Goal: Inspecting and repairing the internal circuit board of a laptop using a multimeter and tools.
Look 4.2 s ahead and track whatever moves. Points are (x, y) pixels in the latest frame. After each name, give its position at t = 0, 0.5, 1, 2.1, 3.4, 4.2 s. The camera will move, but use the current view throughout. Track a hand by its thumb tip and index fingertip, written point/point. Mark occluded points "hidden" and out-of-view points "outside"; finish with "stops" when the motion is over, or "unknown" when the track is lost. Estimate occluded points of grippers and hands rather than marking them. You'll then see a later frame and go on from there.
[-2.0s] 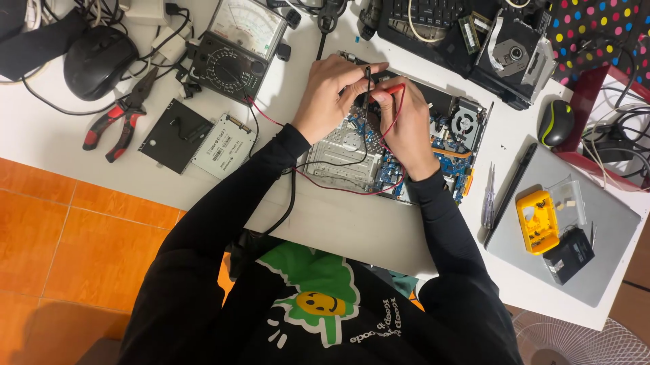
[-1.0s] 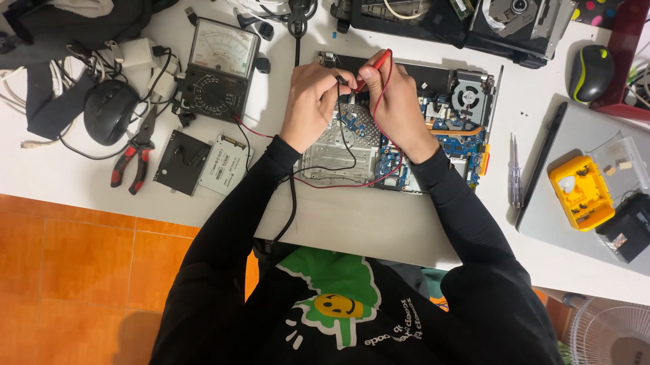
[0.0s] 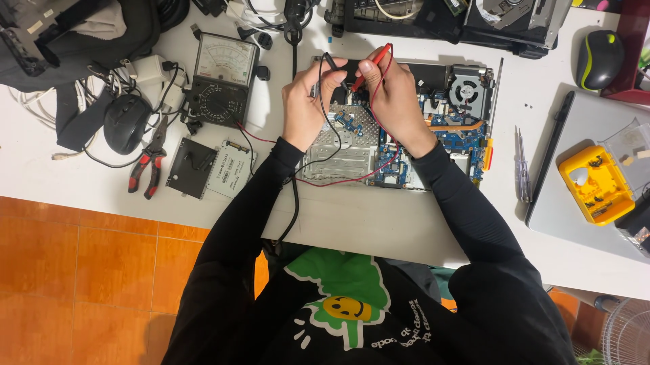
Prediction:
red multimeter probe: (372, 67) (367, 71) (359, 75) (367, 67) (336, 50) (339, 47)
left hand: (341, 74)/(340, 60) (339, 75)/(340, 63) (340, 79)/(339, 65) (336, 75)/(337, 68) (333, 87)/(336, 80) (331, 80)/(336, 79)
right hand: (363, 61)/(366, 71) (357, 68)/(360, 75) (348, 76)/(359, 80) (357, 69)/(361, 74) (330, 50)/(336, 56) (331, 49)/(339, 55)

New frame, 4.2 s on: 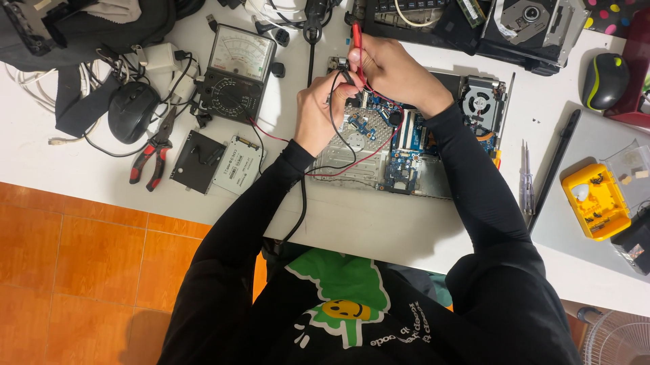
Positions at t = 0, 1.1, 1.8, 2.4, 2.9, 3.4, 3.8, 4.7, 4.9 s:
red multimeter probe: (359, 51) (375, 62) (379, 67) (382, 70) (386, 73) (390, 74) (389, 74) (379, 75) (341, 73)
black multimeter probe: (347, 77) (351, 79) (353, 81) (352, 81) (353, 80) (351, 80) (354, 80) (370, 82) (328, 81)
left hand: (349, 83)/(354, 82) (347, 87)/(359, 82) (346, 87)/(359, 83) (350, 86)/(360, 83) (346, 87)/(362, 84) (345, 86)/(362, 84) (348, 86)/(362, 85) (369, 88)/(369, 70) (348, 91)/(337, 63)
right hand: (351, 52)/(358, 59) (369, 61)/(371, 65) (375, 66)/(373, 68) (373, 69)/(376, 75) (375, 73)/(378, 76) (383, 73)/(382, 76) (382, 74)/(383, 77) (372, 81)/(372, 51) (336, 91)/(333, 44)

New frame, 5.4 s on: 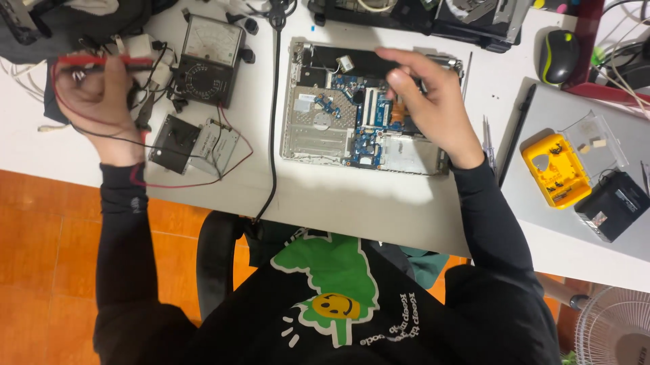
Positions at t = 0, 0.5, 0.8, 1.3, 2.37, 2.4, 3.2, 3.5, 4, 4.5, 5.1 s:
red multimeter probe: (102, 61) (134, 86) (161, 81) stops
black multimeter probe: (107, 69) (135, 97) (168, 105) stops
small blue circuit board: (327, 105) (327, 105) (327, 105) (327, 105) (330, 109) (329, 109) (391, 157) stops
left hand: (113, 62)/(96, 59) (133, 108)/(95, 80) (55, 140)/(49, 111) (322, 111)/(332, 85) (329, 124)/(327, 112) (330, 123)/(327, 111) (381, 165)/(384, 148) (379, 168)/(388, 149) (377, 162)/(389, 142) (376, 163)/(385, 142) (378, 165)/(384, 145)
right hand: (390, 77)/(379, 54) (457, 109)/(444, 94) (467, 116)/(466, 91) (474, 121)/(477, 96) (446, 137)/(448, 113) (446, 137)/(447, 113) (396, 166)/(401, 158) (395, 168)/(402, 161) (398, 170)/(404, 162) (396, 169)/(402, 149) (397, 168)/(403, 151)

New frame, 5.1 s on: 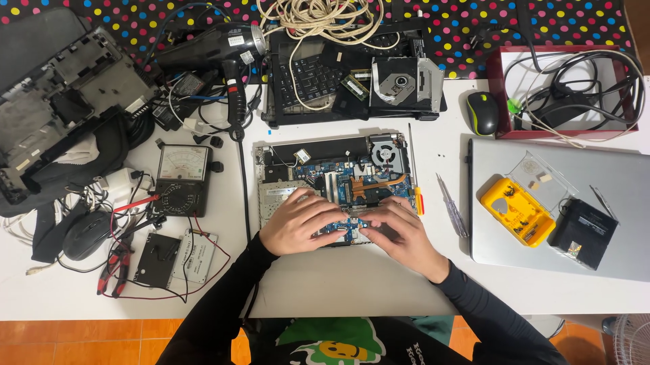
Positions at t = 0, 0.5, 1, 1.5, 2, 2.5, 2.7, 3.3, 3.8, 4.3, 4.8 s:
small blue circuit board: (352, 222) (352, 221) (351, 224) (353, 225) (354, 225) (353, 225) (355, 224) (368, 221) (373, 175) (392, 85) (396, 83)
left hand: (344, 235)/(344, 215) (343, 234)/(343, 215) (343, 236)/(343, 217) (344, 233)/(344, 217) (344, 234)/(345, 216) (346, 235)/(347, 218) (347, 235)/(348, 220) (360, 230)/(360, 215) (363, 186)/(365, 171) (390, 89)/(389, 76) (393, 91)/(394, 78)
right hand: (363, 234)/(362, 217) (363, 234)/(363, 216) (361, 235)/(360, 219) (364, 234)/(362, 219) (365, 234)/(364, 219) (366, 233)/(365, 219) (366, 232)/(365, 220) (378, 230)/(378, 214) (396, 212)/(406, 178) (392, 206)/(398, 182) (383, 207)/(387, 184)

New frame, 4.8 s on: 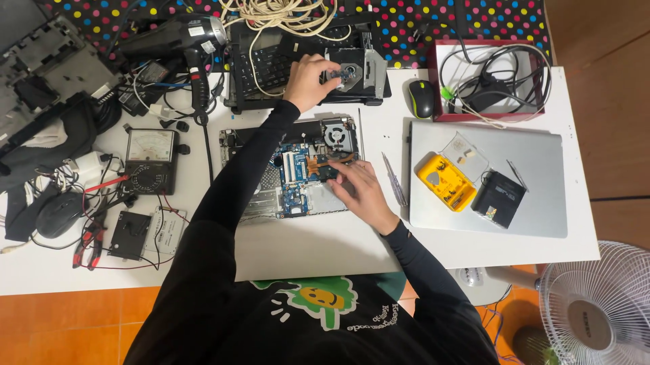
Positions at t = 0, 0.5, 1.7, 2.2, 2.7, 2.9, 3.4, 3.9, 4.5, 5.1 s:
small blue circuit board: (338, 74) (344, 87) stops
left hand: (338, 82)/(338, 71) (266, 127)/(264, 109) (223, 148)/(227, 138) (224, 149)/(226, 139) (223, 149)/(225, 139) (224, 149)/(226, 139) (226, 148)/(228, 138) (225, 148)/(227, 138) (226, 145)/(228, 135) (213, 149)/(207, 136)
right hand: (329, 185)/(330, 164) (338, 178)/(336, 161) (353, 170)/(349, 159) (353, 172)/(349, 162) (354, 172)/(348, 163) (354, 172)/(348, 164) (354, 172)/(349, 164) (354, 171)/(349, 165) (354, 172)/(349, 165) (363, 169)/(356, 163)

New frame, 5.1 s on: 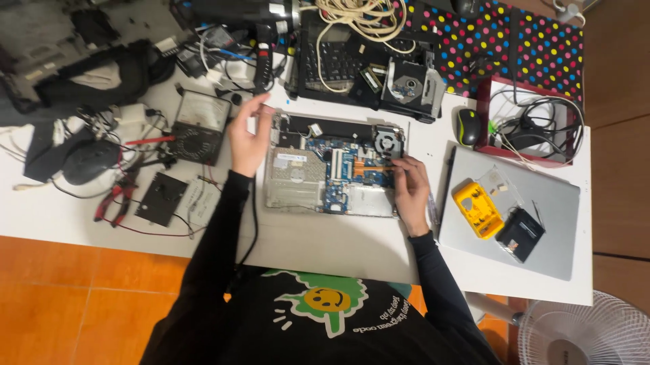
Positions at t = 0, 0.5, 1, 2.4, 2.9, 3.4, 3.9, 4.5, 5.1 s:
yellow and red screwdriver: hidden hidden hidden (405, 189) (405, 189) (405, 189) (416, 195) (478, 174) (388, 110)
left hand: (268, 110)/(267, 96) (297, 127)/(298, 116) (301, 149)/(298, 119) (298, 146)/(305, 126) (299, 145)/(307, 126) (301, 133)/(300, 119) (307, 140)/(302, 129) (314, 161)/(313, 144) (309, 161)/(310, 145)
right hand: (398, 169)/(393, 163) (402, 172)/(397, 165) (411, 174)/(405, 168) (434, 217)/(443, 210) (404, 201)/(411, 193) (407, 206)/(411, 197) (414, 206)/(420, 203) (484, 182)/(495, 177) (383, 119)/(396, 104)

